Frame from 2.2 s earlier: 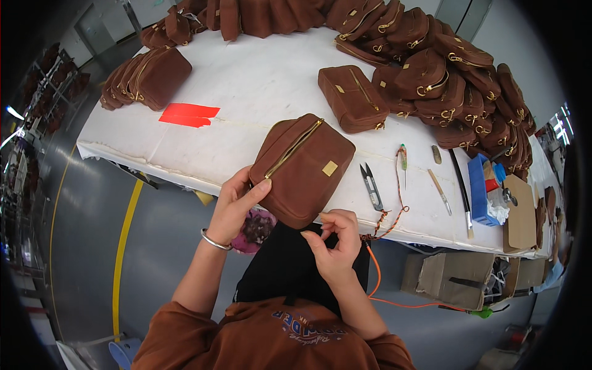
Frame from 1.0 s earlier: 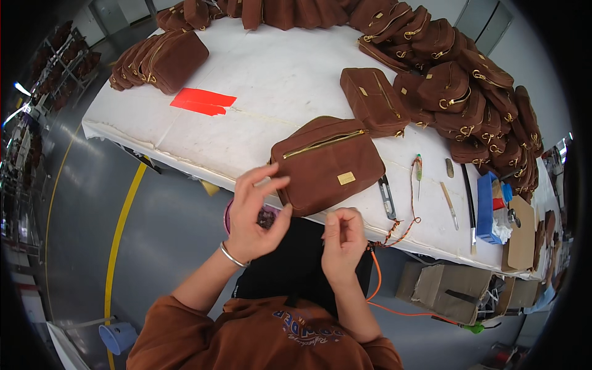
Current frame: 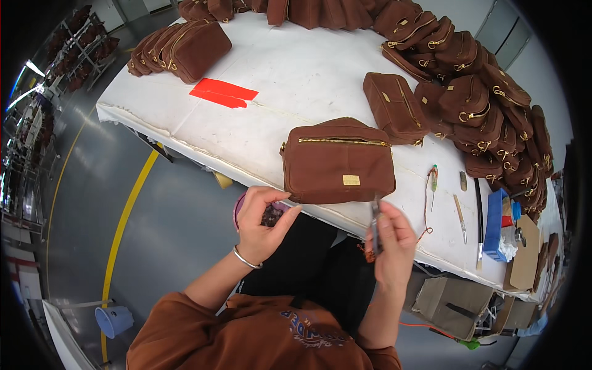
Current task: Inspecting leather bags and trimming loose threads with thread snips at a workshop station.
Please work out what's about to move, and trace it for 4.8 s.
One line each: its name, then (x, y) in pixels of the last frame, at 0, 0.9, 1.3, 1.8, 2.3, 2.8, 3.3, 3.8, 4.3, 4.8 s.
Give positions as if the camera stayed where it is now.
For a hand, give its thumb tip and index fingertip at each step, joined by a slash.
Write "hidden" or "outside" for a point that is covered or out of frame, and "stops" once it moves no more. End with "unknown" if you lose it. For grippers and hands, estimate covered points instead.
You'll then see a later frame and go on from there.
brown leather zippered bag: (339, 163) (339, 163) (339, 163) (339, 163) (339, 163) (363, 176) (389, 190) (337, 199) (357, 227) (374, 245)
black thread snips: (376, 225) (311, 222) (310, 219) (305, 216) (415, 199) (418, 203) stops
green corded thread burner pen: (434, 180) (434, 180) (434, 180) (434, 180) (434, 180) (434, 180) (434, 180) (434, 180) (444, 184) (467, 261)
left hand: (296, 206)/(286, 196) (295, 200)/(291, 198) (296, 200)/(290, 199) (293, 200)/(289, 200) (239, 146)/(235, 130) (338, 154)/(339, 140) (372, 210)/(386, 172) (328, 171)/(332, 147) (348, 200)/(352, 175) (380, 229)/(385, 204)
right hand: (384, 217)/(377, 205) (321, 211)/(298, 223) (319, 208)/(300, 224) (313, 213)/(297, 227) (407, 193)/(420, 185) (407, 192)/(419, 170) (430, 196)/(444, 169) (392, 181)/(394, 157) (444, 198)/(445, 193) (436, 237)/(454, 235)

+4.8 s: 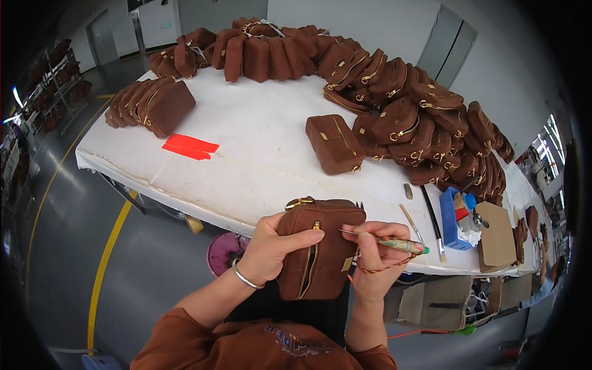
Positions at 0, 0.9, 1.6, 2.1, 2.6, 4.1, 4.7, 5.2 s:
brown leather zippered bag: (318, 250) (312, 247) (295, 214) (286, 201) (282, 199) (304, 268) (296, 278) (295, 284)
green corded thread burner pen: (398, 243) (370, 254) (361, 262) (339, 244) (336, 246) (340, 217) (376, 235) (363, 240)
left hand: (316, 234)/(319, 216) (315, 238)/(318, 222) (279, 188)/(282, 179) (290, 218)/(292, 204) (287, 230)/(289, 210) (309, 241)/(311, 229) (310, 227)/(304, 241) (312, 234)/(304, 250)
right hand: (363, 231)/(381, 227) (332, 234)/(347, 233) (330, 230)/(338, 231) (316, 244)/(311, 238) (313, 245)/(309, 242) (314, 242)/(319, 242) (346, 235)/(343, 219) (327, 243)/(333, 239)

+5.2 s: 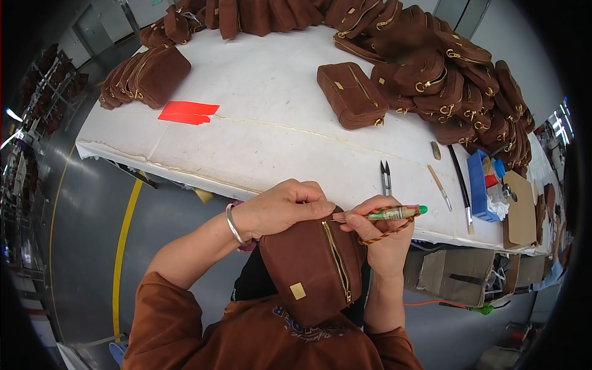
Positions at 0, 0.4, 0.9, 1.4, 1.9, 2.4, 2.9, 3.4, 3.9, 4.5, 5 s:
brown leather zippered bag: (312, 265) (311, 264) (313, 264) (305, 240) (294, 173) (307, 153) (305, 163) (299, 159) (294, 157) (295, 161) (297, 167)
green corded thread burner pen: (395, 214) (393, 217) (379, 249) (385, 244) (422, 159) stops
left hand: (332, 204)/(322, 223) (333, 208)/(324, 226) (330, 207)/(323, 223) (310, 186)/(311, 199) (253, 130)/(262, 135) (264, 154)/(268, 142) (263, 169)/(264, 137) (262, 171)/(266, 165) (285, 180)/(297, 181) (261, 160)/(281, 171) (258, 168)/(277, 188)
right hand: (351, 216)/(357, 210) (347, 219)/(354, 214) (336, 230)/(342, 222) (343, 210)/(345, 208) (378, 175)/(390, 155) (341, 185)/(363, 136) (339, 194)/(368, 152) (327, 202)/(355, 159) (326, 209)/(329, 205) (310, 210)/(314, 206) (309, 225)/(313, 222)

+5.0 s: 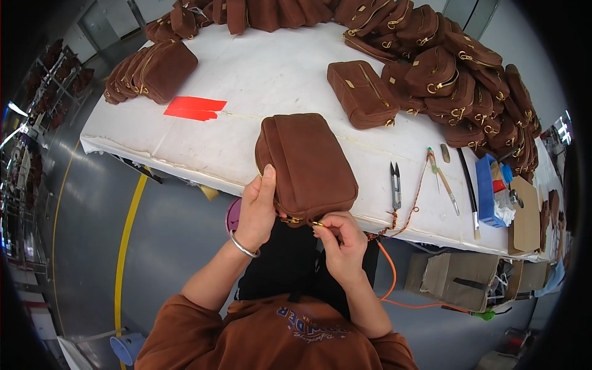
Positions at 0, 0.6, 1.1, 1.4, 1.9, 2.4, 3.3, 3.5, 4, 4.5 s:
brown leather zippered bag: (306, 166) (303, 174) (307, 172) (315, 180) (331, 164) (307, 181) (308, 185) (311, 185) (315, 183) (306, 183)
left hand: (267, 167)/(285, 188) (259, 171)/(288, 178) (273, 157)/(286, 148) (274, 171)/(291, 145) (272, 206)/(289, 176) (255, 185)/(273, 180) (274, 217)/(282, 184) (272, 207)/(284, 179) (284, 203)/(289, 168) (271, 184)/(285, 162)
right hand: (317, 226)/(322, 223) (337, 223)/(342, 219) (352, 205)/(353, 202) (342, 211)/(356, 182) (347, 204)/(361, 173) (340, 206)/(354, 175) (338, 199)/(358, 172) (339, 200)/(358, 172) (338, 203)/(358, 172) (396, 184)/(406, 171)

